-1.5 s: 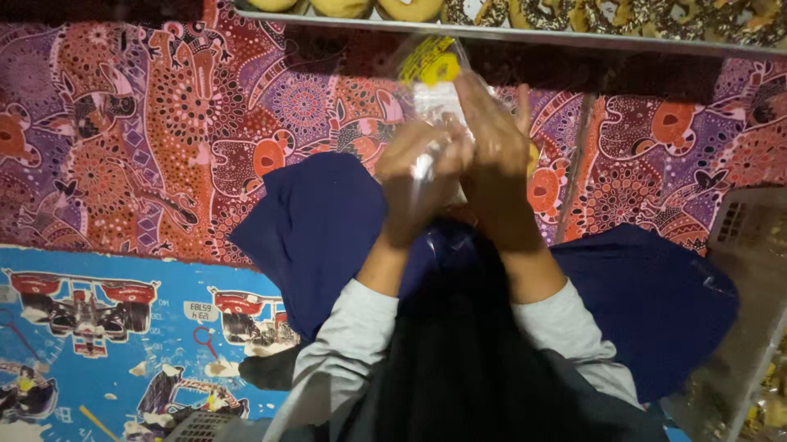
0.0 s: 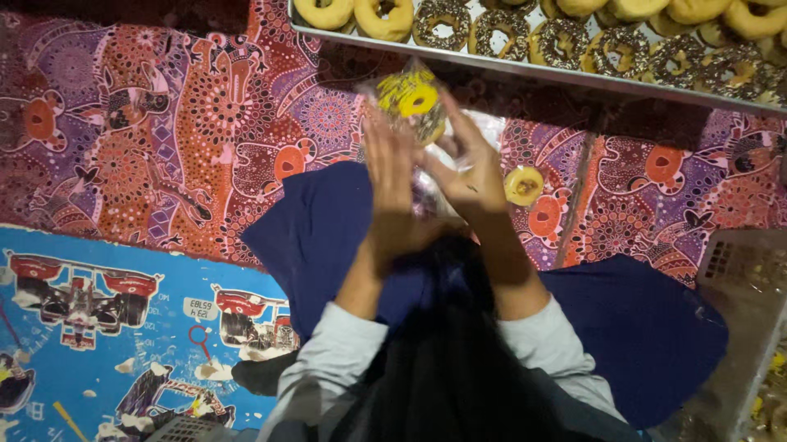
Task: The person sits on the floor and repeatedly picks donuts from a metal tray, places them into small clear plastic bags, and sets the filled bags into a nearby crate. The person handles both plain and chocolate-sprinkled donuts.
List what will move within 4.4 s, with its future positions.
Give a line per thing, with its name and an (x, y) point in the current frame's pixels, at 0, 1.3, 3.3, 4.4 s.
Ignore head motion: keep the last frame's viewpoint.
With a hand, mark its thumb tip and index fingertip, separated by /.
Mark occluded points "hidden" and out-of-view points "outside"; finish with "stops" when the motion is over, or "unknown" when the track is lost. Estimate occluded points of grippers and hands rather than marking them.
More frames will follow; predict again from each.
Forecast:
bagged donut: (523, 185) (523, 185) (680, 239) outside
clear plastic bag with yellow logo: (407, 101) (376, 193) (650, 222) outside
chocolate-sprinkled donut: (412, 110) (378, 197) (648, 224) outside
left hand: (452, 199)/(405, 132) (348, 208)/(336, 190) (630, 258)/(651, 227) (600, 208)/(614, 202)
right hand: (419, 153)/(434, 92) (385, 221)/(376, 183) (667, 229)/(655, 202) outside

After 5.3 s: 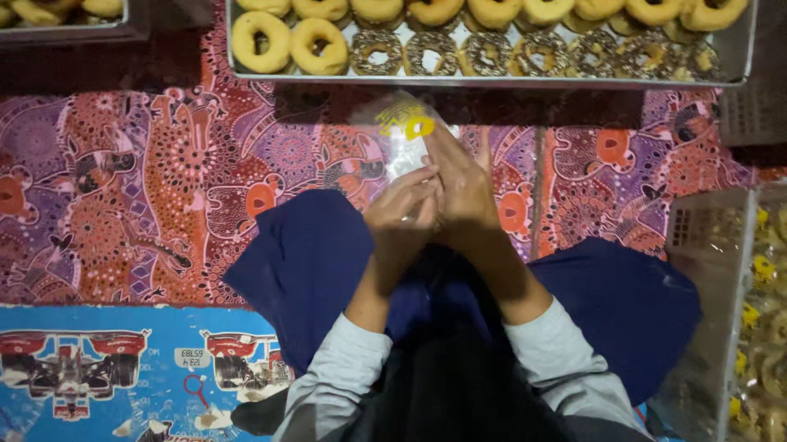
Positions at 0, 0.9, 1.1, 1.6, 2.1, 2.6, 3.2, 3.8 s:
clear plastic bag with yellow logo: (407, 138) (258, 154) (275, 155) (302, 158) (311, 263) (306, 250) (311, 218) (479, 182)
chocolate-sprinkled donut: hidden (325, 144) (299, 163) (311, 164) (312, 266) (308, 256) (311, 218) (480, 182)
left hand: (431, 187)/(432, 181) (220, 168)/(240, 137) (228, 163)/(251, 126) (373, 236)/(320, 183) (287, 245)/(296, 237) (280, 252)/(282, 235) (294, 244)/(296, 250) (417, 184)/(410, 175)
right hand: (426, 176)/(425, 140) (317, 156)/(325, 111) (309, 193)/(310, 141) (338, 190)/(334, 145) (314, 268)/(319, 261) (345, 214)/(344, 200) (351, 213)/(352, 215) (493, 169)/(497, 160)

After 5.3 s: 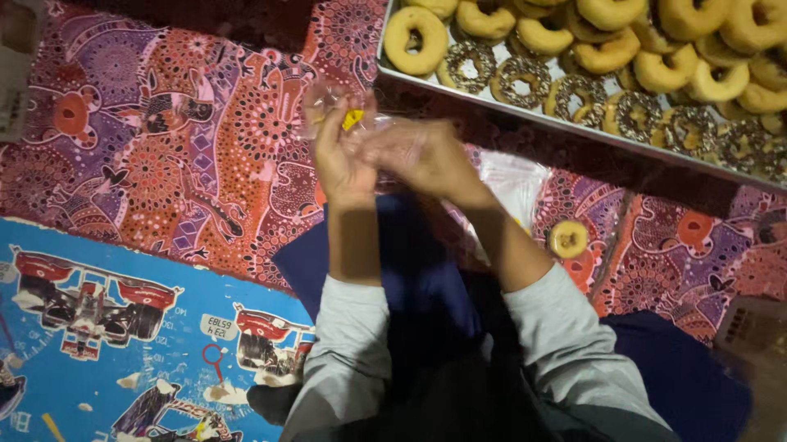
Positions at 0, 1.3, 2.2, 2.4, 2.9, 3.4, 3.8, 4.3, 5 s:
clear plastic bag with yellow logo: (348, 123) (412, 134) (395, 250) (400, 240) (408, 243) (411, 235) (563, 221) (566, 235) (566, 235)
chocolate-sprinkled donut: hidden (421, 141) (396, 254) (400, 253) (409, 251) (413, 235) (569, 221) (570, 235) (570, 235)
clear plastic bag with yellow logo: hidden hidden hidden hidden hidden hidden hidden (526, 204) (494, 134)
left hand: (335, 106)/(321, 92) (437, 193)/(428, 180) (382, 234)/(380, 219) (395, 237)/(398, 227) (365, 232)/(372, 217) (393, 241)/(394, 251) (501, 200)/(494, 180) (529, 198)/(524, 170) (480, 129)/(468, 102)
right hand: (382, 139)/(372, 122) (437, 172)/(451, 127) (403, 251)/(393, 228) (416, 216)/(409, 186) (425, 240)/(413, 225) (437, 232)/(442, 238) (583, 215)/(580, 212) (537, 189)/(531, 187) (510, 183)/(506, 158)

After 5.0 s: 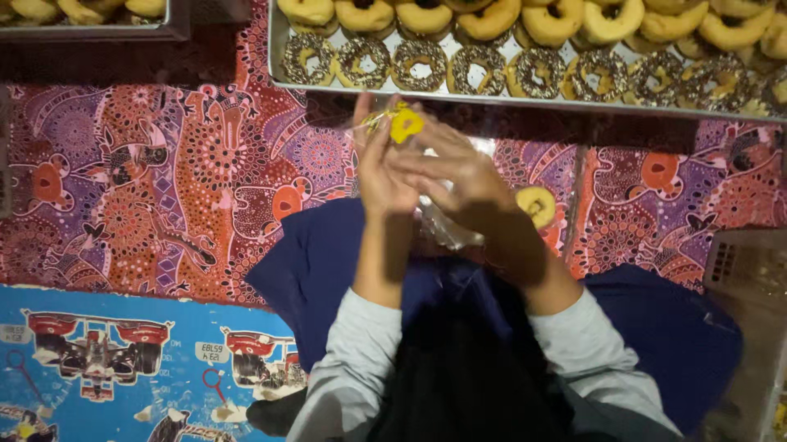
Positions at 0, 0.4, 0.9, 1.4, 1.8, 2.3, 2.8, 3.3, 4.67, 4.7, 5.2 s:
clear plastic bag with yellow logo: (396, 130) (345, 105) (351, 120) (350, 189) (345, 267) (346, 246) (354, 225) (461, 201) (572, 190) stops
chocolate-sprinkled donut: hidden outside (375, 137) (356, 193) (345, 274) (347, 251) (354, 225) (461, 201) (574, 190) stops
clear plastic bag with yellow logo: hidden hidden hidden hidden hidden hidden hidden hidden (412, 126) (408, 123) (338, 86)
left hand: (386, 127)/(370, 102) (301, 102)/(325, 85) (296, 119)/(327, 73) (387, 225)/(383, 206) (324, 247)/(330, 237) (326, 256)/(327, 234) (322, 237)/(327, 234) (433, 216)/(429, 204) (394, 113)/(378, 100) (389, 101)/(376, 96) (295, 90)/(323, 68)
right hand: (416, 177)/(408, 153) outside (383, 176)/(400, 111) (396, 205)/(381, 173) (348, 270)/(349, 258) (382, 250)/(372, 213) (384, 214)/(369, 211) (458, 207)/(461, 190) (431, 157)/(425, 137) (427, 148)/(424, 129) (432, 101)/(461, 44)

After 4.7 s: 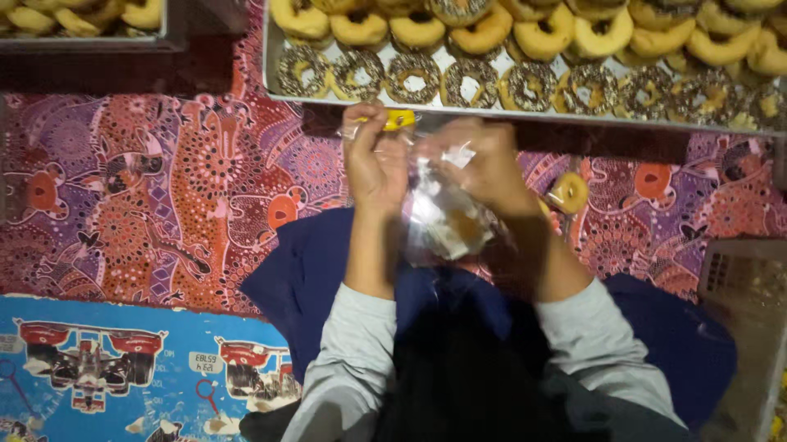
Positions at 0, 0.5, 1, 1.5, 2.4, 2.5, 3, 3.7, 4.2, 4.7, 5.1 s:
clear plastic bag with yellow logo: (541, 209) (541, 209) (541, 209) (541, 209) (541, 209) (541, 209) (541, 209) (541, 209) (541, 209) (530, 215) (649, 262)
chocolate-sprinkled donut: (541, 209) (541, 209) (541, 209) (541, 209) (541, 209) (541, 209) (541, 209) (541, 209) (541, 209) (532, 215) (652, 263)
clear plastic bag with yellow logo: (567, 193) (567, 193) (567, 193) (567, 193) (567, 193) (567, 193) (567, 193) (571, 196) (693, 231) outside hidden
chocolate-sprinkled donut: (568, 193) (568, 193) (568, 193) (568, 193) (568, 193) (568, 193) (568, 193) (571, 196) (693, 231) outside hidden
clear plastic bag with yellow logo: (400, 130) (325, 92) (374, 85) (352, 252) (311, 292) (320, 269) (329, 245) (593, 181) (783, 216) outside outside
chocolate-sprinkled donut: hidden (434, 69) (398, 107) (352, 254) (311, 300) (321, 277) (329, 245) (594, 181) (783, 218) outside outside
left hand: (381, 108)/(368, 103) (287, 97)/(315, 75) (385, 122)/(413, 120) (335, 234)/(334, 223) (297, 267)/(297, 248) (329, 273)/(328, 253) (305, 269)/(311, 272) (585, 183)/(561, 171) (693, 249)/(732, 219) (554, 237)/(571, 193) (672, 242)/(672, 247)
right hand: (420, 155)/(416, 136) (423, 108)/(451, 51) (401, 130)/(422, 75) (371, 239)/(373, 209) (354, 261)/(350, 228) (361, 276)/(354, 240) (370, 240)/(365, 239) (597, 182)/(607, 177) (719, 230)/(694, 216) outside (710, 319)/outside

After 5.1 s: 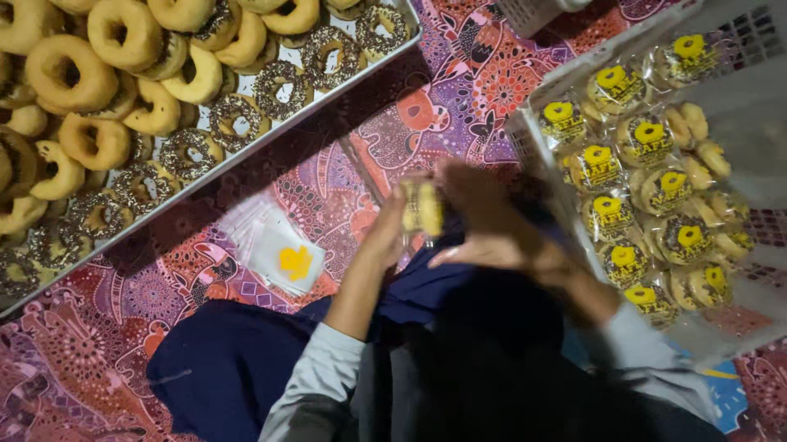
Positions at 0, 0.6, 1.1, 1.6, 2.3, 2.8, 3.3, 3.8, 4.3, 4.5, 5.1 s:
clear plastic bag with yellow logo: hidden hidden (243, 263) (185, 297) (52, 271) (67, 273) (53, 341) (151, 432) (160, 424) outside (184, 406)
chocolate-sprinkled donut: hidden hidden hidden hidden (111, 123) (55, 303) (72, 342) (156, 441) (164, 434) (171, 427) (187, 410)
left hand: (400, 190)/(424, 180) (357, 252)/(355, 250) (251, 259)/(250, 257) (176, 279)/(141, 272) (3, 295)/(11, 283) (8, 300)/(13, 275) (169, 366)/(62, 363) (136, 422)/(142, 409) (131, 436)/(131, 420) (132, 432)/(127, 420) (133, 429)/(146, 405)
right hand: (453, 240)/(468, 156) (546, 195)/(578, 154) (357, 206)/(354, 162) (191, 302)/(169, 285) (51, 119)/(70, 75) (94, 324)/(58, 275) (89, 362)/(69, 307) outside/(134, 434) (114, 391)/(86, 386) (118, 438)/(76, 440) (184, 382)/(183, 378)

